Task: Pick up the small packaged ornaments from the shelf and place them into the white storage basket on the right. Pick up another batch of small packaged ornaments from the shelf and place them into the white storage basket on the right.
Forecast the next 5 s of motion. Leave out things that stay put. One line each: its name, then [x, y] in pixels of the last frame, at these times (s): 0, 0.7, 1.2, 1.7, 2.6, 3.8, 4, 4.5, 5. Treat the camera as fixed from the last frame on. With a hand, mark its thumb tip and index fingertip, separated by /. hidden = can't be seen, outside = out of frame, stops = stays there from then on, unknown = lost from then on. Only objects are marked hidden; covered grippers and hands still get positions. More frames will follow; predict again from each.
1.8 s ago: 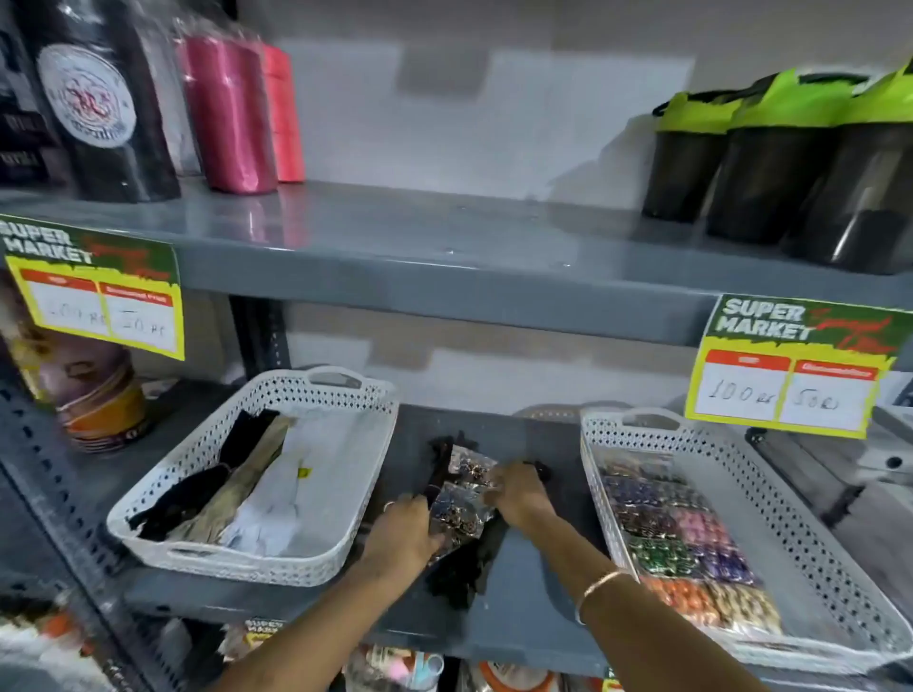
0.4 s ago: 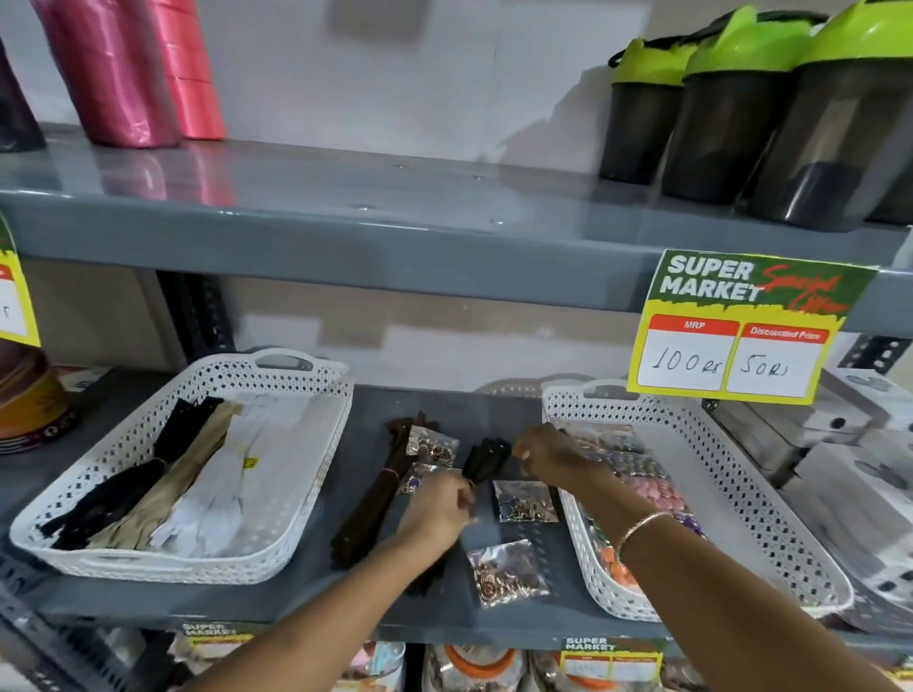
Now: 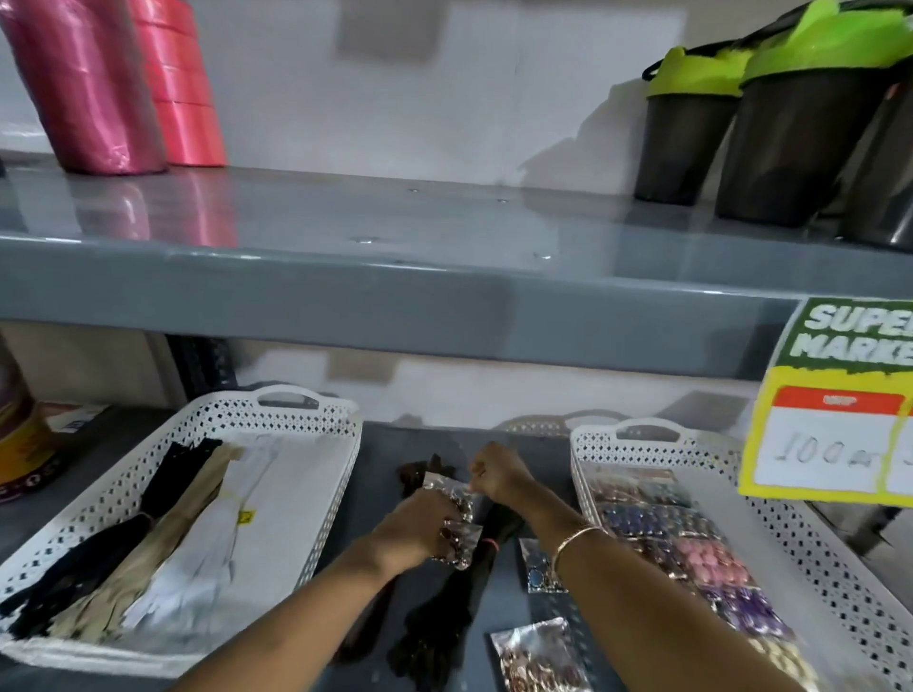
small clear packet of copper ornaments: [539, 658] [539, 658] [539, 658] [539, 658] hidden [541, 653] [527, 609] [696, 607] [723, 674]
small clear packet of metallic ornaments: [451, 494] [491, 478] [549, 510] [552, 558] stops
small packet of blue-stone ornaments: [458, 542] [436, 547] [485, 555] [540, 650] hidden [542, 612] [562, 562] [781, 613] [767, 652]
bundle of dark brown zippers: [382, 588] [382, 588] [382, 588] [382, 588] [349, 549] [357, 568] stops
bundle of black zippers: [456, 596] [456, 596] [456, 596] [456, 596] [399, 582] [410, 566] stops
left hand: [452, 543]/[463, 541] [444, 545]/[444, 521] [496, 557]/[496, 532] [484, 562]/[482, 535] [348, 536]/[351, 505] [487, 630]/[506, 627] [494, 599]/[505, 595] [666, 605]/[652, 587] [663, 616]/[666, 605]
right hand: [471, 489]/[479, 492] [503, 476]/[511, 477] [552, 498]/[553, 491] [547, 506]/[542, 498] [409, 537]/[422, 530] [562, 616]/[580, 609] [574, 585]/[585, 571] [789, 622]/[780, 601] [783, 661]/[757, 623]

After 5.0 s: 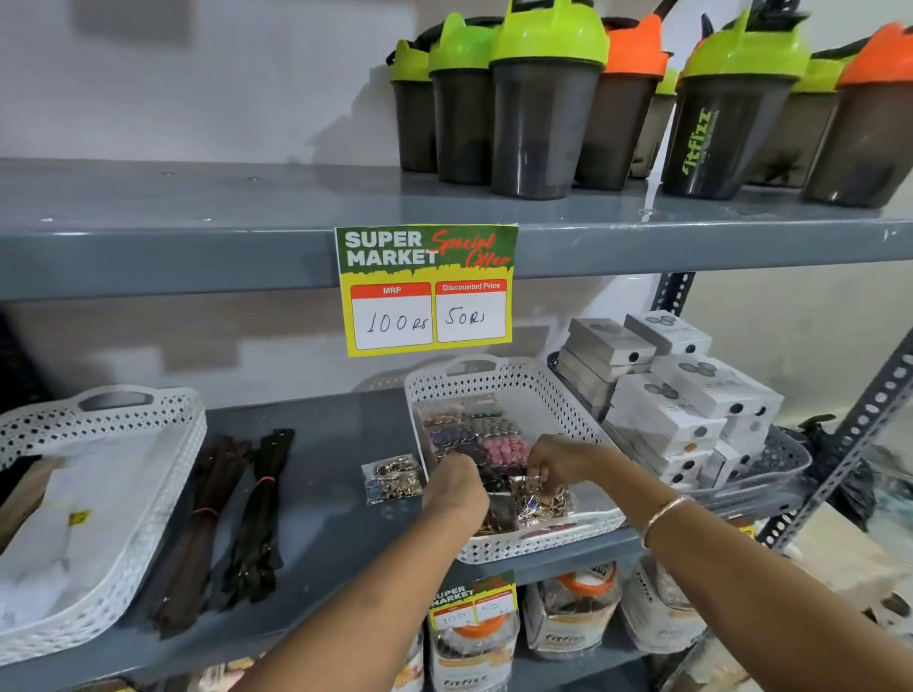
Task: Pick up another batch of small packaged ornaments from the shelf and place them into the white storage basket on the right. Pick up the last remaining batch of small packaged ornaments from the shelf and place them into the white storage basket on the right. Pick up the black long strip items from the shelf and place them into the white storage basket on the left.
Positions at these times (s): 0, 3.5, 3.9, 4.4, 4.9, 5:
bundle of dark brown zippers: [200, 531] [200, 531] [200, 531] [214, 526] [189, 470] [127, 446]
bundle of black zippers: [260, 517] [260, 517] [266, 524] [272, 519] [266, 460] [225, 440]
left hand: [453, 490]/[461, 484] [426, 431]/[429, 418] [271, 449]/[279, 447] [218, 500]/[223, 499] [187, 451]/[198, 406] [136, 434]/[151, 386]
right hand: [541, 500]/[533, 482] [516, 421]/[499, 415] [399, 418]/[394, 421] [246, 508]/[271, 499] [238, 444]/[243, 432] [200, 426]/[210, 414]

